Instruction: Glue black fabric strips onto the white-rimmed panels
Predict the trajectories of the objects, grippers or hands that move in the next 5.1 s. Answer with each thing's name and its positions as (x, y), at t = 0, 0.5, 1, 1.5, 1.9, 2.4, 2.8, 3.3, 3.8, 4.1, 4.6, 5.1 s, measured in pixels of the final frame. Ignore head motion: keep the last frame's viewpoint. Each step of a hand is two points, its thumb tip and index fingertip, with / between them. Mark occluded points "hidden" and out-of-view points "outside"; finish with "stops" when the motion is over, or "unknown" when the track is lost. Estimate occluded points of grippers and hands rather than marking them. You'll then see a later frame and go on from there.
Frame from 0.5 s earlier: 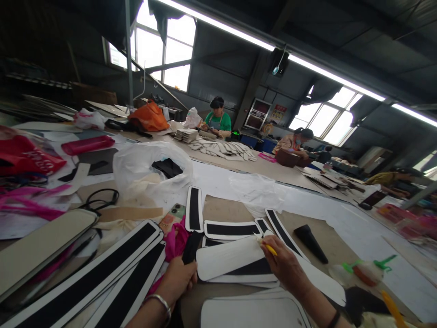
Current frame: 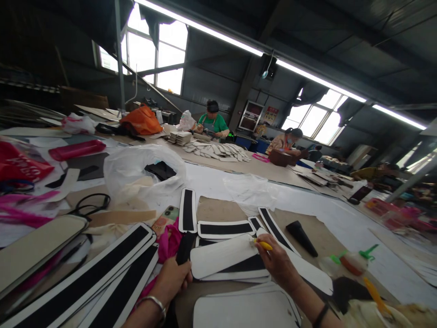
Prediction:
yellow-handled glue brush: (263, 244) (280, 292) (273, 327) (300, 324) outside outside outside outside (354, 327) (268, 308) (221, 300) (216, 303)
bunch of black fabric strips: (185, 249) (182, 282) (189, 305) (193, 308) (192, 310) (189, 307) outside outside outside (183, 309) (187, 303) (189, 300)
white rounded panel: (242, 311) (242, 311) (242, 311) (243, 326) outside outside outside outside outside outside (243, 305) (250, 315)
black fabric strip: hidden hidden hidden hidden hidden hidden hidden outside (331, 310) outside outside outside
left hand: (193, 262)/(190, 280) (188, 295)/(181, 320) outside outside (202, 327)/outside (201, 324)/outside outside outside outside outside (203, 324)/outside (203, 323)/outside
right hand: (259, 244)/(257, 245) (272, 281)/(268, 283) (263, 317)/(262, 317) (295, 317)/(293, 316) outside outside outside outside (324, 315)/(327, 308) (256, 320)/outside (218, 313)/(224, 323) (215, 315)/(218, 319)

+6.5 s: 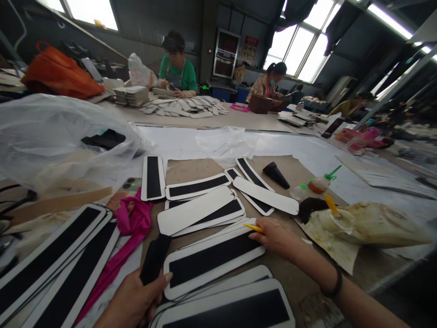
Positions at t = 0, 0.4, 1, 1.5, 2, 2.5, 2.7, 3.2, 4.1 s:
yellow-handled glue brush: (255, 228) (267, 224) (296, 251) (301, 287) (296, 271) (277, 229) (264, 217) (214, 231) (272, 229)
bunch of black fabric strips: (155, 260) (150, 260) (111, 302) outside outside (138, 257) (152, 252) (162, 248) (169, 251)
white rounded panel: (214, 260) (215, 259) (209, 306) outside outside stops
black fabric strip: (214, 258) (217, 255) (215, 288) outside outside stops
left hand: (176, 266)/(160, 288) (173, 267)/(158, 288) (134, 320)/outside outside outside (160, 270)/(151, 275) (170, 262)/(162, 269) (176, 262)/(167, 266) (176, 269)/(172, 267)
right hand: (255, 233)/(259, 233) (260, 229)/(265, 237) (269, 254)/(279, 266) (275, 293)/(290, 310) (281, 275)/(297, 298) (266, 228)/(276, 241) (251, 216)/(259, 229) (212, 207)/(202, 223) (260, 227)/(255, 226)

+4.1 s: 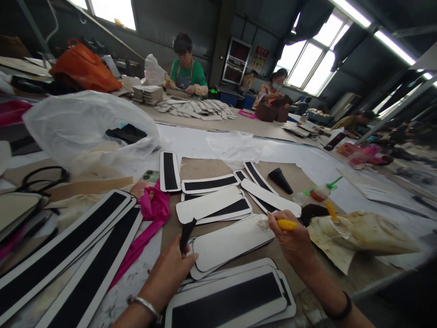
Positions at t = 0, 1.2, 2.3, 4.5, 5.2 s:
yellow-handled glue brush: (280, 224) (281, 229) (246, 237) (227, 229) (214, 231)
bunch of black fabric strips: (186, 237) (188, 238) (173, 229) (124, 300) (124, 300)
white rounded panel: (232, 241) (231, 242) (220, 255) (233, 245) (231, 242)
left hand: (193, 253)/(189, 250) (191, 254)/(189, 252) (188, 242)/(190, 257) (182, 282)/(195, 286) (188, 271)/(199, 272)
right hand: (271, 221)/(264, 221) (269, 222)/(265, 225) (235, 215)/(229, 228) (220, 248)/(227, 250) (215, 243)/(222, 244)

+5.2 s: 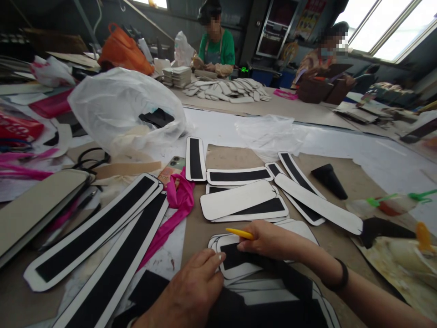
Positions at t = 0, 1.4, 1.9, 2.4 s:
yellow-handled glue brush: (241, 234) (307, 227) (302, 227) (332, 225)
white rounded panel: (263, 253) (258, 250) (255, 248) (263, 249)
black fabric strip: (266, 262) (259, 248) (257, 247) (264, 249)
right hand: (242, 248)/(250, 252) (303, 238)/(308, 242) (303, 239)/(307, 239) (320, 229)/(324, 240)

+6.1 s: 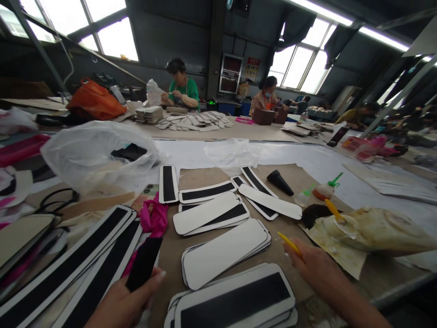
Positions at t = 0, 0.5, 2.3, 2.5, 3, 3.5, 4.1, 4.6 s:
yellow-handled glue brush: (290, 244) (238, 196) (160, 291) (178, 272) (195, 268) (192, 277) (228, 280) (213, 256)
bunch of black fabric strips: (144, 264) (164, 221) (146, 235) (148, 247) (151, 258) (166, 270) (162, 272) (165, 268)
white rounded panel: (206, 212) (206, 211) (226, 245) stops
black fabric strip: hidden hidden hidden outside (175, 299) outside (218, 322) (222, 282)
left hand: (168, 267)/(159, 276) (181, 222)/(175, 228) (148, 251)/(148, 257) (150, 268)/(144, 276) (141, 291)/(137, 289) (161, 310)/(160, 297) (168, 301)/(165, 308) (179, 272)/(174, 284)
right hand: (288, 247)/(292, 258) (242, 199)/(240, 202) (125, 320)/(143, 319) (151, 290)/(165, 303) (184, 281)/(188, 286) (168, 304)/(179, 305) (202, 314)/(223, 315) (205, 271)/(215, 275)

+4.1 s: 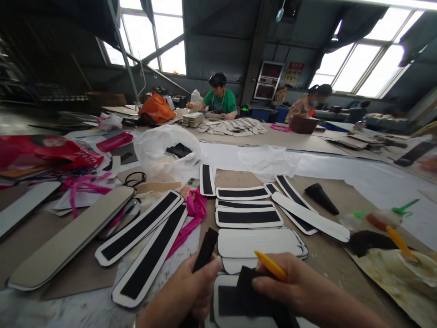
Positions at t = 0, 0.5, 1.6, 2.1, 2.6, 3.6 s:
yellow-handled glue brush: (271, 266) (252, 248) (248, 231) (291, 233) (284, 233) (281, 234)
bunch of black fabric strips: (206, 250) (205, 244) (211, 229) (212, 230) (213, 231) (217, 230)
white rounded panel: (259, 242) (259, 242) (253, 242) (252, 247) stops
black fabric strip: (263, 296) (260, 271) (255, 251) (253, 243) stops
left hand: (225, 264)/(216, 272) (223, 250)/(217, 260) (220, 240)/(216, 242) (223, 238)/(215, 243) (226, 239)/(216, 244) (231, 236)/(222, 242)
right hand: (250, 284)/(266, 294) (244, 258)/(253, 264) (248, 244)/(256, 247) (289, 237)/(291, 241) (287, 238)/(288, 240) (287, 238)/(287, 241)

